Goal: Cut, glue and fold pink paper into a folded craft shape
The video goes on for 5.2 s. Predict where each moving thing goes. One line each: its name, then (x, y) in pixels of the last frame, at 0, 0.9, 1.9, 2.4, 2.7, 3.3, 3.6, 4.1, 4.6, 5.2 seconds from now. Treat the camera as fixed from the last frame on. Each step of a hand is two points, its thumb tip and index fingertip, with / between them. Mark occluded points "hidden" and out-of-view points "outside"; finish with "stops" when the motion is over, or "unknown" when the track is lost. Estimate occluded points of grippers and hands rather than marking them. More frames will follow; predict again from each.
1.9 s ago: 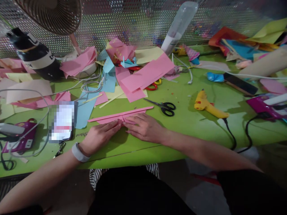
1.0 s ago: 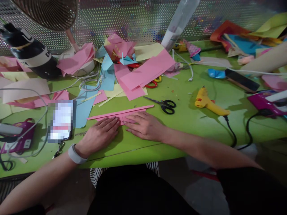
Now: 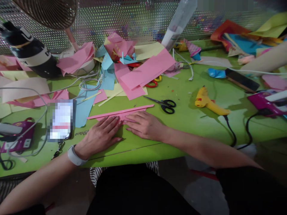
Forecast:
left hand: (121, 139)/(122, 122) (122, 143)/(123, 123) (113, 147)/(118, 126) (114, 147)/(118, 127) (114, 147)/(118, 127) (125, 127)/(114, 133) (125, 128)/(115, 131) (121, 129)/(108, 136) (112, 133)/(99, 141) (114, 115)/(106, 125)
right hand: (128, 129)/(124, 123) (128, 133)/(124, 126) (118, 126)/(127, 129) (124, 126)/(131, 128) (121, 125)/(131, 128) (122, 126)/(131, 129) (122, 126)/(130, 128) (122, 127)/(131, 129) (120, 130)/(131, 129) (124, 108)/(124, 109)

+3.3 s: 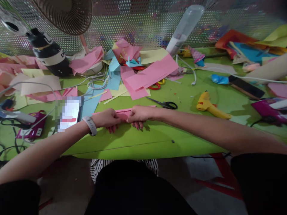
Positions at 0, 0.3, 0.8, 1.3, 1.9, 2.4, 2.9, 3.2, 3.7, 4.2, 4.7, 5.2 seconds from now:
pink folded paper craft: (125, 115) (125, 115) (125, 116) (125, 116) (128, 113) (132, 96) (128, 104) (127, 105) (125, 104) (135, 122) (128, 108) (122, 114)
left hand: (128, 123)/(116, 128) (127, 124)/(117, 127) (123, 125)/(111, 131) (115, 128)/(102, 134) (118, 111)/(110, 120) (126, 97)/(126, 94) (127, 98)/(126, 99) (128, 101)/(126, 100) (126, 99)/(123, 99) (135, 147)/(146, 142) (123, 120)/(127, 118) (117, 114)/(122, 111)
right hand: (125, 123)/(133, 126) (124, 123)/(132, 125) (124, 124)/(133, 126) (122, 126)/(133, 126) (128, 106)/(127, 108) (137, 95)/(134, 97) (127, 102)/(138, 108) (126, 104)/(131, 110) (127, 105)/(130, 107) (138, 116)/(137, 117) (135, 109)/(133, 109) (133, 111)/(129, 114)

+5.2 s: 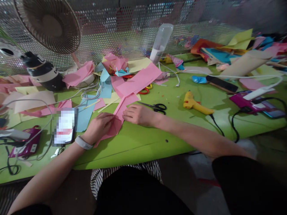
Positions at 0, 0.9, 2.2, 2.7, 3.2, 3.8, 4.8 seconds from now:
pink folded paper craft: (117, 121) (124, 124) (124, 122) stops
left hand: (112, 121)/(117, 118) (125, 134)/(126, 121) (123, 135)/(126, 119) (124, 135)/(127, 118) (122, 136)/(126, 124) (126, 137)/(126, 120) (127, 136)/(125, 122)
right hand: (127, 117)/(124, 120) (130, 117)/(126, 119) (125, 114)/(127, 116) stops

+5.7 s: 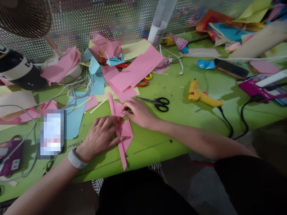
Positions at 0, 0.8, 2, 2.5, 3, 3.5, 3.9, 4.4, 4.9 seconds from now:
left hand: (125, 140)/(121, 122) (125, 140)/(121, 124) (117, 119)/(111, 117) (126, 117)/(115, 125) (123, 119)/(114, 126) (121, 122)/(113, 126) (120, 123)/(114, 127) (120, 123)/(114, 126) (124, 122)/(113, 130)
right hand: (122, 112)/(124, 112) (122, 118)/(126, 117) (123, 120)/(131, 115) (125, 119)/(131, 116) (125, 120)/(132, 116) stops

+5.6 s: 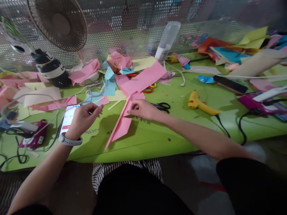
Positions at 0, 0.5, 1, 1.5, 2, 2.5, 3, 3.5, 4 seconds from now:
pink folded paper craft: (124, 118) (124, 111) (118, 111) (120, 113) (124, 119) (129, 118) (130, 120) stops
left hand: (104, 108)/(102, 115) (92, 108)/(94, 107) (117, 116)/(118, 116) (113, 106)/(113, 107) (124, 113)/(119, 116) (116, 120)/(118, 106) (121, 122)/(124, 119) (122, 118)/(124, 117) (121, 115)/(120, 117)
right hand: (126, 113)/(132, 113) (128, 107)/(135, 109) (122, 116)/(128, 117) (135, 106)/(137, 106) (128, 111)/(129, 106) (128, 113)/(128, 109) (129, 116)/(130, 112) stops

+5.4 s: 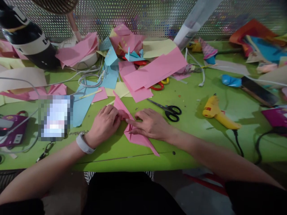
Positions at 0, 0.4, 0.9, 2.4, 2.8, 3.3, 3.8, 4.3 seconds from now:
left hand: (120, 116)/(119, 117) (118, 117)/(118, 119) (119, 115)/(118, 117) (121, 129)/(120, 124) (120, 128)/(119, 121) (120, 128)/(119, 122) (120, 130)/(120, 118) (129, 118)/(118, 126)
right hand: (130, 134)/(125, 123) (130, 134)/(123, 122) (130, 134)/(122, 119) (129, 134)/(125, 120) (134, 119)/(128, 115) (122, 121)/(135, 121) (124, 122)/(133, 122) (124, 124)/(132, 121)

